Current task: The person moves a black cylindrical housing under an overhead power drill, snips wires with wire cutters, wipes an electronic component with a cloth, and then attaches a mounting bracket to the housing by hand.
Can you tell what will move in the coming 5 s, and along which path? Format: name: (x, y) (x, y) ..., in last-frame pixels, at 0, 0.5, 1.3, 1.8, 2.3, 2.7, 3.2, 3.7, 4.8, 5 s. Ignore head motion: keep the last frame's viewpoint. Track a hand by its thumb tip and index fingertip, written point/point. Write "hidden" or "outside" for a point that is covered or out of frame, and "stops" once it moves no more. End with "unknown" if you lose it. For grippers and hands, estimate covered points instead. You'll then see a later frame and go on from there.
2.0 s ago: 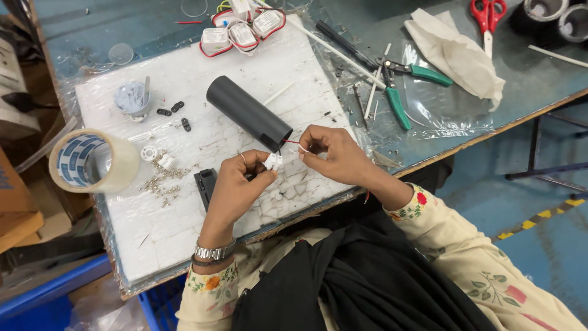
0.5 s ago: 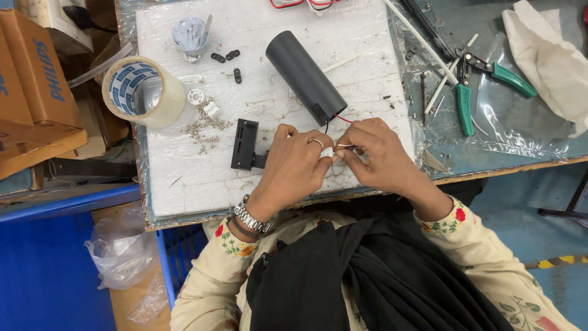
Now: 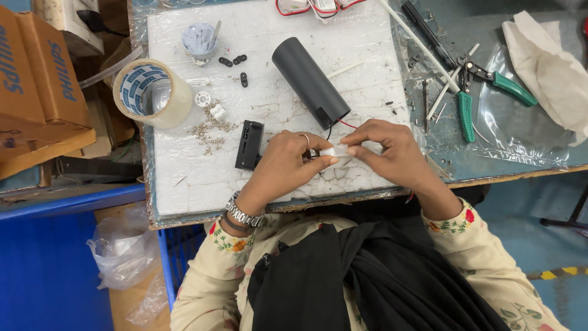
black mounting bracket (track adapter): (251, 147) (251, 147) (253, 142) (250, 141) (250, 141) (250, 141) (250, 141) (250, 141) (233, 129) (222, 121)
small white wire connector: (328, 154) (327, 155) (328, 155) (327, 157) (325, 153) (325, 154) (328, 161) (328, 161) (292, 171) (285, 167)
white LED driver with wires: hidden hidden hidden (362, 154) (362, 150) (363, 150) (389, 158) (389, 158) (362, 166) (355, 166)
left hand: (336, 159)/(328, 148) (335, 163)/(327, 151) (345, 163)/(339, 151) outside/(427, 310) outside/(449, 324) outside/(450, 322) (443, 330)/(454, 303) outside/(471, 298) (359, 179)/(357, 156) (349, 179)/(351, 155)
right hand: (349, 150)/(345, 139) (348, 152)/(344, 147) (343, 157)/(341, 150) (342, 155)/(340, 150) (338, 150)/(340, 146) (338, 150)/(340, 144) (426, 137)/(419, 131) (457, 137)/(451, 136) (391, 158)/(388, 147) (391, 159)/(387, 153)

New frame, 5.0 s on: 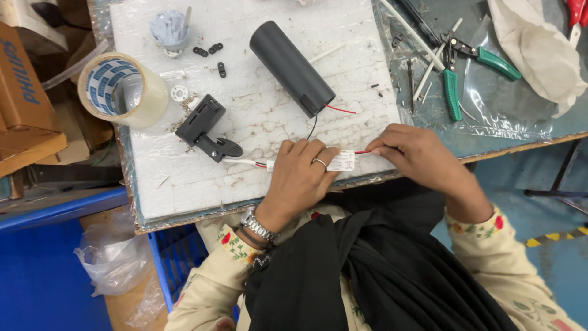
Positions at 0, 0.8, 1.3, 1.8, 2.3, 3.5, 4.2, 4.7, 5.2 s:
left hand: (337, 174)/(337, 150) (360, 138)/(365, 135) (357, 135)/(361, 131) (359, 142)/(360, 137) (352, 133)/(355, 133) (357, 124)/(357, 121) (359, 124)/(361, 116) (358, 126)/(360, 121) (359, 128)/(361, 123)
right hand: (377, 151)/(373, 146) (399, 122)/(392, 113) (365, 126)/(364, 126) (367, 125)/(365, 123) (384, 109)/(371, 104) (377, 117)/(372, 105) (374, 117)/(371, 112) (378, 119)/(374, 113) (378, 119)/(374, 112)

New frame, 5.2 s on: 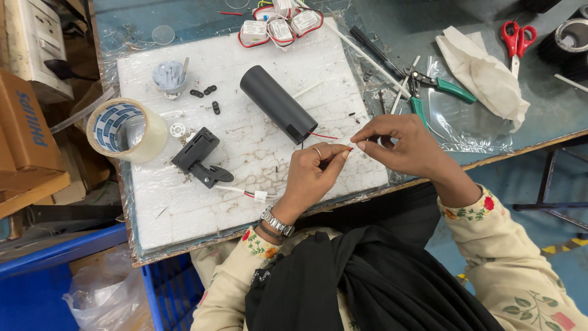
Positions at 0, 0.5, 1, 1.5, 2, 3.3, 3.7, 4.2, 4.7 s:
left hand: (345, 153)/(346, 149) (346, 156)/(348, 151) (346, 156)/(348, 152) (342, 155)/(343, 149) (342, 158)/(344, 154) (335, 158)/(334, 154) (351, 189)/(349, 186) (355, 200)/(348, 195) (357, 196)/(349, 192)
right hand: (361, 145)/(357, 139) (362, 149)/(359, 122) (359, 150)/(364, 125) (362, 142)/(358, 125) (356, 147)/(349, 151) (352, 152)/(353, 129) (289, 112)/(284, 101) (186, 131)/(179, 123) (201, 138)/(184, 133)

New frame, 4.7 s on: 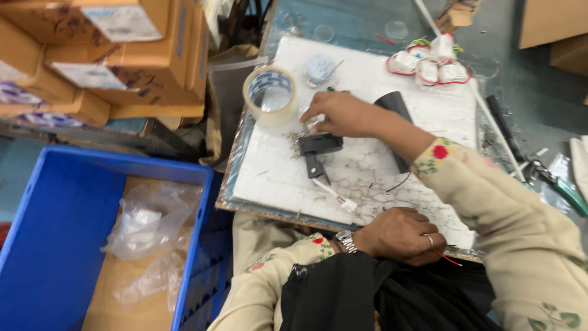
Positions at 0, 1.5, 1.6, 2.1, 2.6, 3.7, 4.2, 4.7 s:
small white wire connector: hidden (455, 213) (453, 214) (450, 211) (443, 210) (443, 217) (441, 213) (466, 206)
left hand: (439, 254)/(433, 247) (445, 215)/(437, 211) (442, 214)/(436, 211) (440, 214)/(432, 214) (439, 209)/(437, 200) (433, 220)/(430, 218) (433, 217)/(431, 216) (409, 205)/(410, 192)
right hand: (315, 135)/(303, 125) (452, 221)/(453, 201) (451, 222)/(453, 202) (446, 220)/(466, 199) (442, 215)/(447, 202) (445, 222)/(456, 203) (438, 218)/(453, 207) (467, 207)/(473, 197)

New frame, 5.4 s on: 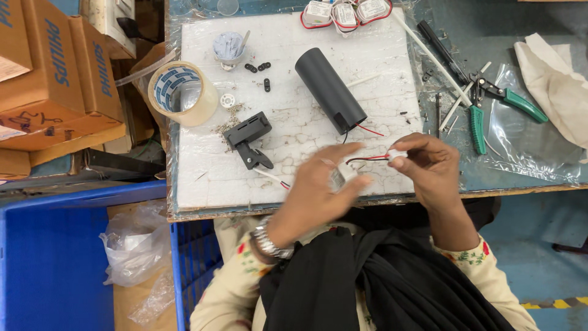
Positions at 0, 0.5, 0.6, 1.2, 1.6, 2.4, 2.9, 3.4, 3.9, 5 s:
black cylindrical housing: (331, 90) (331, 90) (331, 90) (411, 83) (398, 93) (432, 113) (434, 118) (433, 122) (413, 126) (425, 125)
small white wire connector: (397, 154) (329, 149) (305, 159) (336, 122) (331, 119) (329, 122) (338, 126) (355, 148) (351, 137) (325, 131)
white LED driver with wires: (345, 174) (325, 179) (320, 181) (324, 169) (325, 170) (338, 167) (329, 190) (326, 195) (325, 184) (321, 177)
left hand: (359, 177)/(351, 146) (334, 165)/(333, 145) (315, 166)/(315, 148) (340, 125)/(343, 127) (340, 124)/(338, 115) (348, 118)/(361, 124) (363, 122)/(374, 150) (382, 170)/(378, 174) (369, 146)/(358, 152) (345, 138)/(343, 136)
right hand: (393, 160)/(396, 147) (362, 102)/(358, 78) (331, 103)/(333, 60) (399, 75)/(407, 53) (421, 94)/(409, 63) (399, 118)/(440, 93) (414, 115)/(425, 121) (412, 124)/(416, 126) (410, 135)/(407, 110) (362, 139)/(364, 133)

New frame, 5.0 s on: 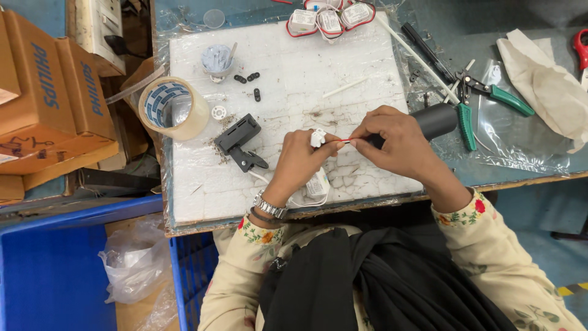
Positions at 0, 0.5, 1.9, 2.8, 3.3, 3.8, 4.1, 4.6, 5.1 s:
small white wire connector: (318, 138) (300, 124) (335, 145) (334, 143) (336, 144) (339, 146) (340, 142) stops
left hand: (338, 143)/(337, 141) (293, 121)/(303, 117) (345, 152)/(342, 143) (344, 149)/(341, 138) (344, 150)/(340, 136) (348, 149)/(343, 144) (350, 147)/(344, 139) stops
right hand: (355, 144)/(356, 137) (363, 129)/(364, 124) (366, 139)/(365, 132) (358, 140)/(355, 132) (356, 142)/(355, 135) (355, 145)/(354, 139) (356, 143)/(356, 138) stops

